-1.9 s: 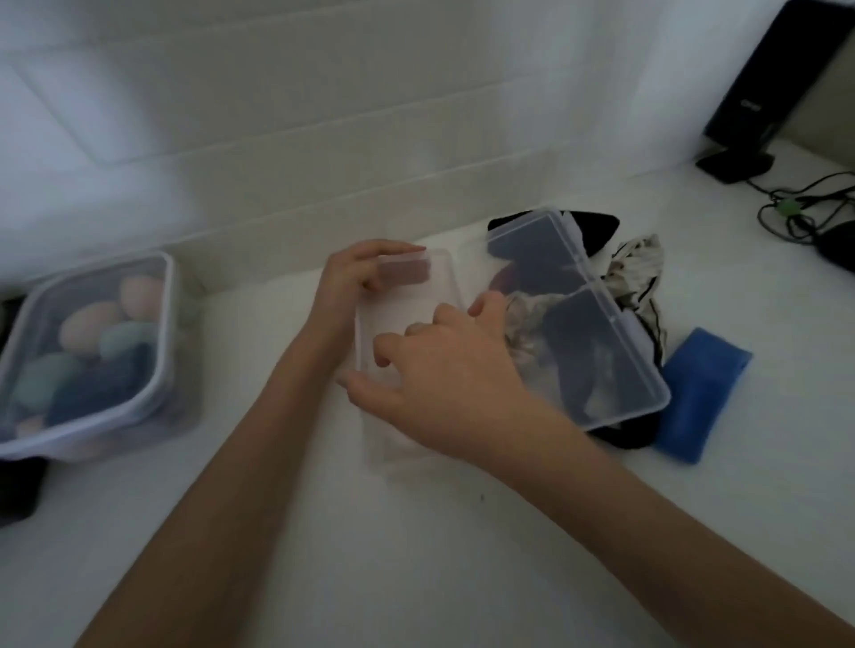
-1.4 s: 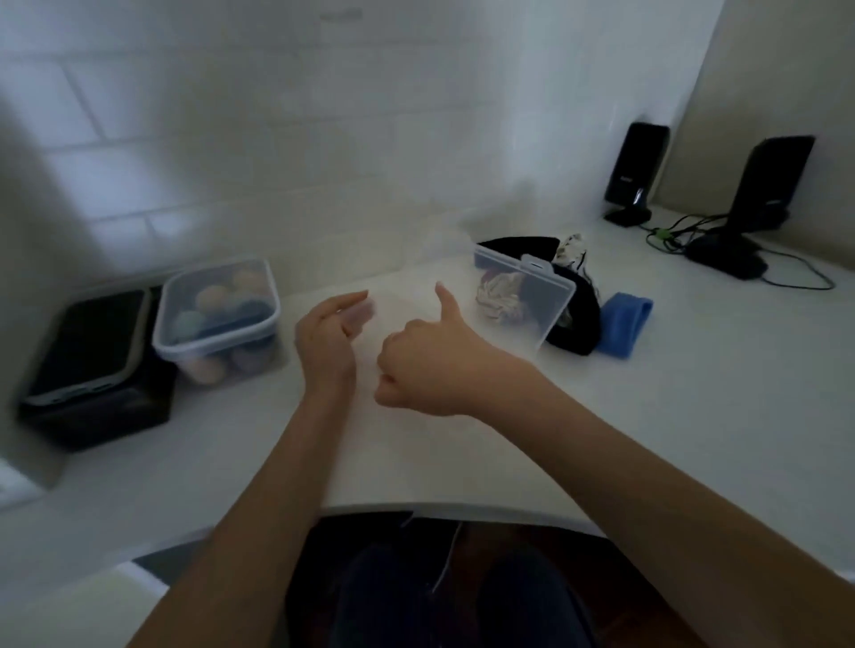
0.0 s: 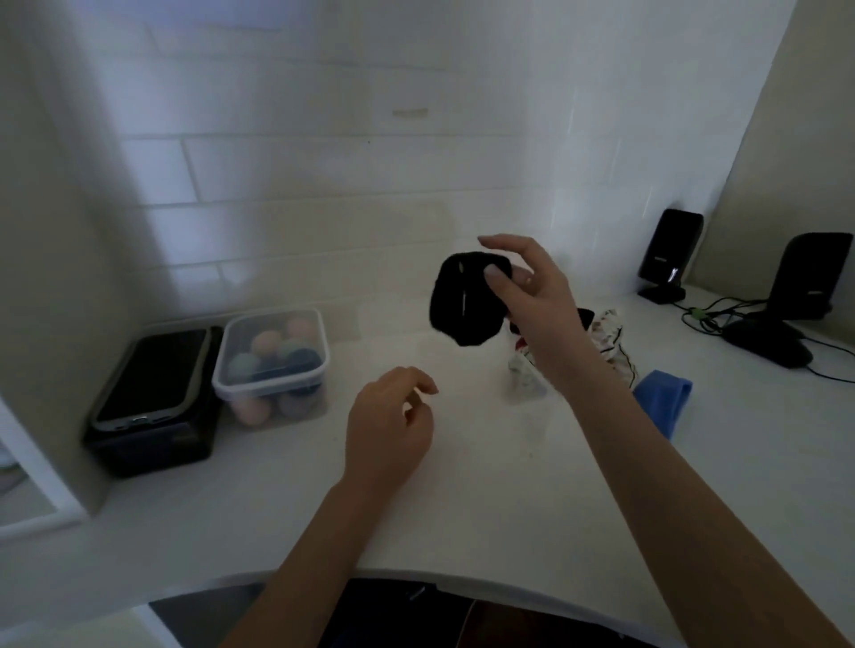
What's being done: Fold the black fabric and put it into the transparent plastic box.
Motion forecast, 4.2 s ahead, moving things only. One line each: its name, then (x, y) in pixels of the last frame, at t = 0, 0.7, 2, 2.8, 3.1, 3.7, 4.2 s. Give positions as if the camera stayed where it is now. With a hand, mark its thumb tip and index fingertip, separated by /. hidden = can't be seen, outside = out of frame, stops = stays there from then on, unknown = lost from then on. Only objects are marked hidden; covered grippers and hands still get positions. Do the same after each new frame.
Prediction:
black fabric band: (470, 298) (441, 337) (476, 329) (442, 325) (432, 329) (451, 329) (461, 329)
left hand: (414, 411)/(434, 392) (430, 305)/(445, 300) (460, 347)/(469, 343) (424, 307)/(428, 304) (429, 318)/(426, 299) (437, 332)/(443, 316) (440, 332)/(457, 307)
right hand: (486, 268)/(479, 246) (458, 330)/(459, 259) (501, 279)/(503, 278) (447, 333)/(443, 327) (444, 350)/(439, 345) (458, 315)/(461, 330) (461, 320)/(473, 314)

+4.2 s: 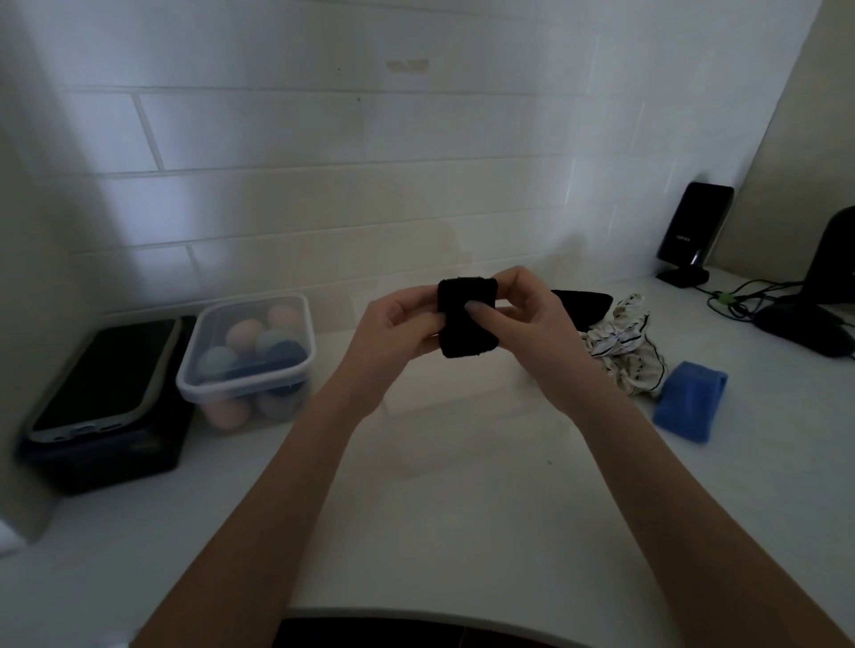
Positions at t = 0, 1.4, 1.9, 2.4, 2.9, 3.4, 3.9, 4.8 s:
black fabric band: (468, 317) (413, 437) (414, 444) (415, 444) (420, 434) stops
black fabric band: (583, 313) (583, 313) (583, 313) (583, 313) (569, 310) (559, 308) (533, 278) (465, 267)
left hand: (444, 320)/(463, 290) (385, 392)/(397, 408) (382, 397)/(376, 423) (382, 397)/(376, 419) (368, 393)/(373, 405) (375, 396)/(374, 405) (379, 391)/(379, 398) (468, 288)/(471, 273)
right hand: (467, 305)/(482, 299) (420, 428)/(405, 409) (402, 468)/(386, 418) (403, 444)/(387, 419) (539, 262)/(514, 283) (543, 326)/(546, 305) (525, 256)/(504, 249) (484, 222)/(470, 219)

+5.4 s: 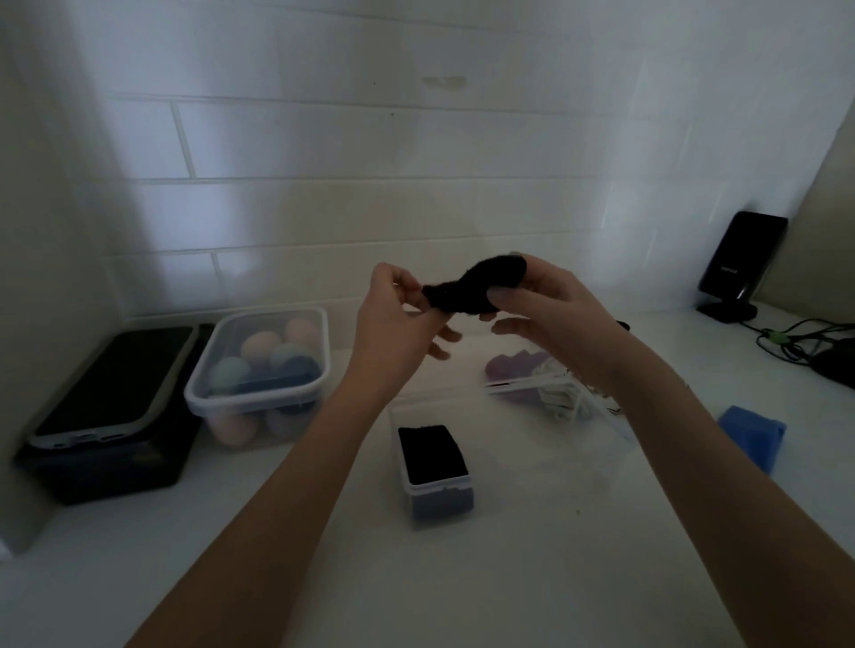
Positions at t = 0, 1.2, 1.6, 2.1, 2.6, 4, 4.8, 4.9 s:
black fabric band: (476, 286) (474, 305) (489, 310) (491, 309) (496, 355) (482, 474) stops
left hand: (451, 301)/(420, 287) (471, 326)/(478, 292) (465, 319)/(494, 312) (464, 303)/(477, 316) (462, 345)/(468, 354) (429, 441)/(438, 464) (432, 446)/(453, 467) (431, 439)/(464, 446)
right hand: (487, 294)/(474, 285) (473, 278)/(483, 275) (482, 275)/(499, 266) (484, 274)/(497, 267) (495, 314)/(517, 317) (488, 464)/(452, 429) (479, 502)/(445, 439) (492, 476)/(449, 429)

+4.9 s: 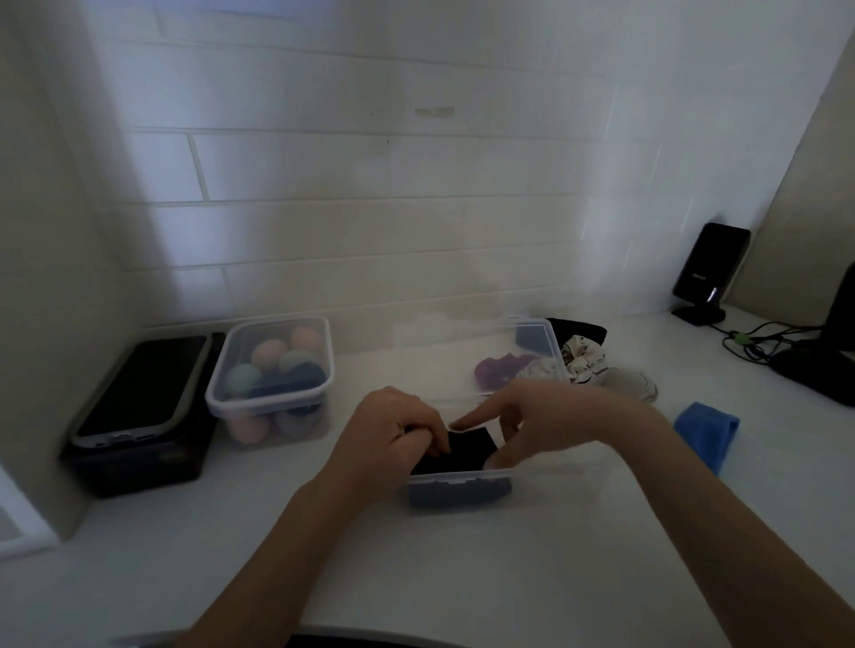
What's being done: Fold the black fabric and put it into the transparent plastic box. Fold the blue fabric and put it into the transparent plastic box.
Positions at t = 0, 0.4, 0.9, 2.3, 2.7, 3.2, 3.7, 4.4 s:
black fabric band: (566, 333) (566, 333) (562, 321) (486, 298) (493, 284) (446, 310) (470, 308) (487, 312)
left hand: (426, 435)/(454, 440) (436, 379)/(465, 378) (460, 347)/(483, 352) (486, 316)/(481, 296) (467, 308)/(423, 311) (439, 292)/(456, 294) (462, 318)/(475, 294) (477, 301)/(493, 308)
right hand: (478, 466)/(441, 426) (585, 314)/(571, 302) (543, 339)/(549, 338) (467, 287)/(462, 282) (473, 285)/(481, 273) (446, 340)/(441, 316) (462, 287)/(476, 301) (475, 288)/(475, 267)

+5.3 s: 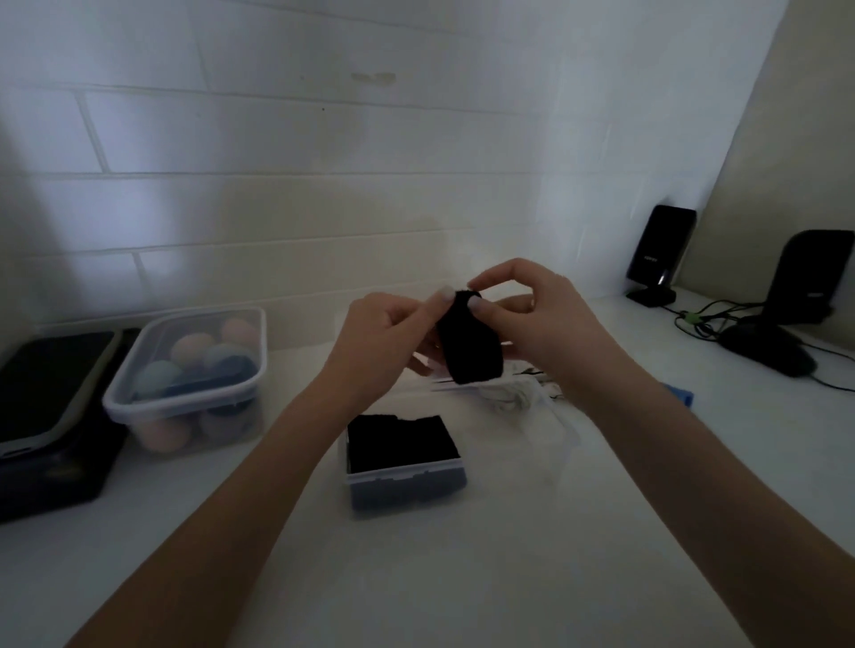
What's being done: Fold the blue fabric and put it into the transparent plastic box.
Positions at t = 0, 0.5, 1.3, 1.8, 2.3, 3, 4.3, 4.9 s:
black fabric band: (470, 338) (476, 441) (472, 454) (481, 452) stops
blue fabric band: (680, 395) (680, 395) (680, 395) (680, 395) (614, 370) (521, 334) (458, 312) (444, 334)
left hand: (445, 289)/(460, 320) (452, 337)/(443, 379) (448, 439)/(460, 431) (453, 393)/(457, 400) (456, 384)/(458, 394) (491, 315)/(487, 316) (452, 302)/(469, 288) (435, 320)/(451, 311)
right hand: (469, 302)/(471, 293) (466, 411)/(477, 407) (457, 442)/(437, 431) (533, 338)/(526, 332) (629, 405)/(595, 350) (546, 317)/(530, 287) (459, 305)/(463, 308) (468, 335)/(442, 299)

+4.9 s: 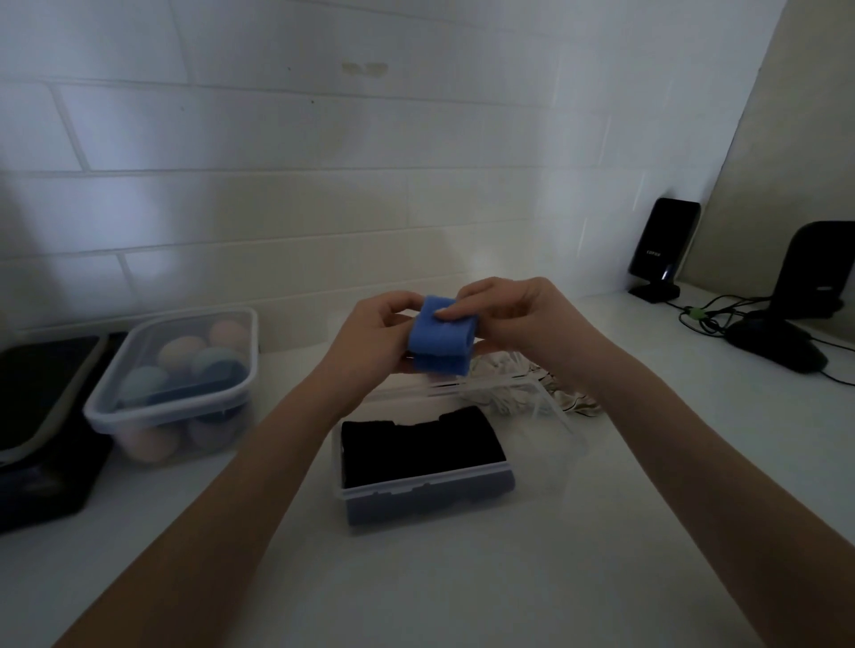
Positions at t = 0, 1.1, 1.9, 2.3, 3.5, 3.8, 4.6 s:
blue fabric band: (442, 335) (455, 341) (498, 365) (524, 424) (531, 457) (531, 455) (529, 446)
left hand: (432, 320)/(449, 310) (461, 370)/(445, 288) (464, 370)/(486, 331) (458, 392)/(489, 385) (474, 432)/(509, 444) (475, 435)/(512, 448) (453, 373)/(480, 395)
right hand: (467, 336)/(439, 298) (447, 309)/(441, 309) (495, 340)/(476, 335) (513, 399)/(518, 388) (515, 448)/(494, 424) (516, 462)/(500, 420) (541, 370)/(541, 342)

